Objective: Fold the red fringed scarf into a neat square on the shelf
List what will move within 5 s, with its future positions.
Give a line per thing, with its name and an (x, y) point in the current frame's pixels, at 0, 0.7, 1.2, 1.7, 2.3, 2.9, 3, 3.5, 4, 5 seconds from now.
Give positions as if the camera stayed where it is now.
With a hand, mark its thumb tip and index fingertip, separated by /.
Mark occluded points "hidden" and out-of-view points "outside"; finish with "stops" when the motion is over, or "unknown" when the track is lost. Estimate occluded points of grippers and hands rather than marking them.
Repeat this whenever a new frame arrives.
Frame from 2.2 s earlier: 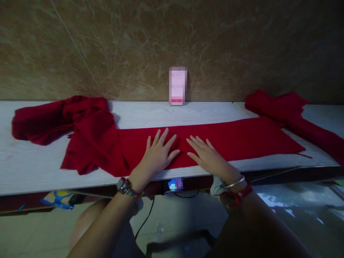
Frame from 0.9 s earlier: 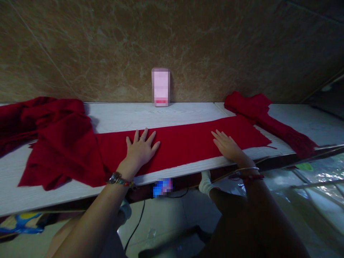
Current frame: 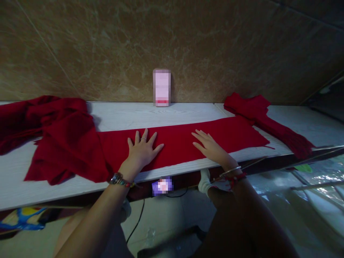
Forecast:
red fringed scarf: (165, 145) (155, 144) (158, 146) (155, 144) (159, 139) (164, 138) (165, 136) (157, 131) stops
left hand: (162, 143)/(155, 133) (185, 160)/(185, 147) (201, 160)/(202, 147) (197, 157)/(197, 144) (176, 139)/(176, 130) (163, 137)/(166, 131) (169, 141)/(172, 136) (176, 150)/(178, 143) (176, 149)/(177, 140) (177, 156)/(181, 149)
right hand: (193, 143)/(189, 134) (223, 145)/(215, 143) (227, 151)/(219, 148) (221, 148)/(214, 147) (225, 133)/(226, 126) (220, 132)/(218, 126) (214, 137)/(208, 133) (220, 143)/(210, 142) (221, 140)/(213, 141) (216, 147)/(206, 149)

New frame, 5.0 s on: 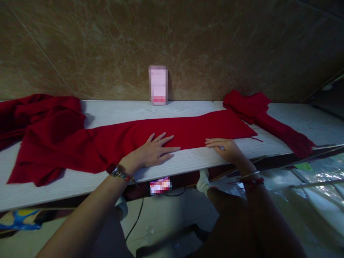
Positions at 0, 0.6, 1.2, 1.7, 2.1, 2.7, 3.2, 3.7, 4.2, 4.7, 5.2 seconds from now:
red fringed scarf: (152, 130) (154, 130) (161, 135) (153, 137) (151, 137) (153, 138) (151, 138) (153, 138) (148, 141) (148, 143) (150, 145)
left hand: (172, 156)/(178, 149) (169, 147)/(170, 137) (164, 141)/(163, 132) (145, 137)/(144, 130) (142, 138)/(140, 129) (141, 139)/(140, 129) stops
right hand: (214, 146)/(203, 149) (205, 144)/(196, 139) (177, 142)/(175, 133) (160, 143)/(160, 132) (155, 133)/(156, 121) (187, 122)/(187, 116) (175, 135)/(173, 126) (211, 129)/(214, 122) (205, 132)/(209, 125) (163, 157)/(158, 146) (175, 158)/(161, 151)

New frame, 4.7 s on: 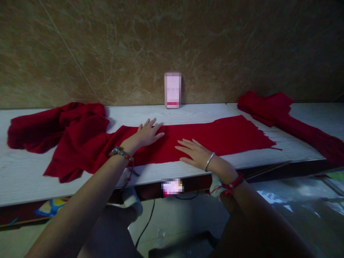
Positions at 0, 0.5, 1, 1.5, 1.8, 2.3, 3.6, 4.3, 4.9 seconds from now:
red fringed scarf: (164, 145) (165, 147) (166, 143) (169, 143) (169, 143) (169, 143) (181, 136) (210, 151) (203, 152)
left hand: (162, 133)/(162, 124) (169, 135)/(169, 128) (175, 128)/(175, 124) (179, 126)/(179, 127) (179, 126)/(180, 126) (179, 126)/(180, 126) (195, 108)/(197, 107) (241, 116)/(241, 117) (242, 114)/(244, 111)
right hand: (179, 159)/(173, 148) (191, 160)/(177, 153) (188, 149)/(180, 148) (188, 149)/(187, 152) (189, 151)/(188, 155) (190, 149)/(188, 154) (221, 134)/(212, 134) (277, 140)/(266, 137) (277, 142)/(268, 139)

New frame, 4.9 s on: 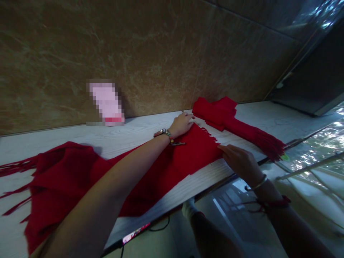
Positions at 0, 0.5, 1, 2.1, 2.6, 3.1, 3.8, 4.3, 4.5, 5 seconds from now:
red fringed scarf: (156, 176) (135, 167) (130, 170) (137, 171) (135, 168) (110, 165) (99, 197) (105, 201) (108, 200) (110, 197)
left hand: (192, 123)/(194, 120) (191, 175)/(195, 156) (188, 168)/(192, 162) (188, 179)/(193, 166) (187, 145)/(181, 135) (162, 158)/(164, 144) (124, 172)/(124, 151) stops
right hand: (224, 150)/(217, 148) (223, 148)/(214, 140) (212, 155)/(202, 153) (214, 159)/(204, 156) (189, 138)/(186, 129) (169, 147)/(171, 137) (128, 152)/(132, 140) (153, 145)/(154, 136) (154, 143)/(156, 134) (137, 149)/(137, 140)

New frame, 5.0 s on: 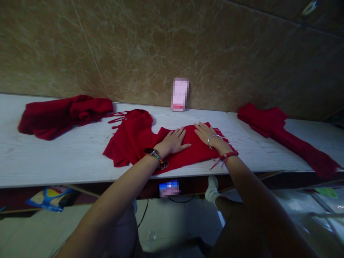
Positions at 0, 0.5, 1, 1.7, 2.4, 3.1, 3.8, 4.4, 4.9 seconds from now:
red fringed scarf: (172, 158) (171, 158) (172, 159) (172, 158) (173, 158) (169, 137) (174, 139) stops
right hand: (194, 131)/(193, 125) (207, 123)/(206, 117) (207, 133)/(204, 126) (209, 138)/(205, 131) (197, 131)/(195, 125) (216, 130)/(215, 125) (206, 159)/(198, 152) (208, 156)/(199, 155) (209, 153)/(202, 155)

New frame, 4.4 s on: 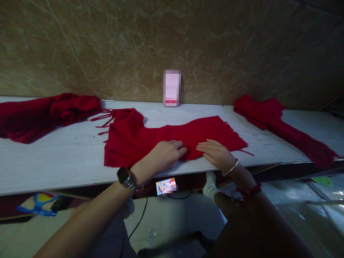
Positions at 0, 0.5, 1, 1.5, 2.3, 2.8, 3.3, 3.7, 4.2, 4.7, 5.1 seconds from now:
left hand: (178, 155)/(184, 150) (177, 154)/(178, 155) (177, 152)/(180, 152) (179, 155)/(179, 157) (178, 160)/(183, 159) (177, 158)/(184, 157) (172, 148)/(183, 149) (175, 151)/(177, 153) (177, 156)/(184, 156) (189, 157)/(189, 154) (190, 150)/(194, 143)
right hand: (202, 152)/(193, 152) (203, 149)/(196, 151) (208, 149)/(201, 154) (205, 150)/(198, 153) (203, 153)/(198, 156) (201, 154)/(195, 155) (204, 148)/(200, 151) (206, 147)/(199, 148) (203, 149)/(199, 153) (202, 154)/(197, 155) (202, 154)/(197, 156)

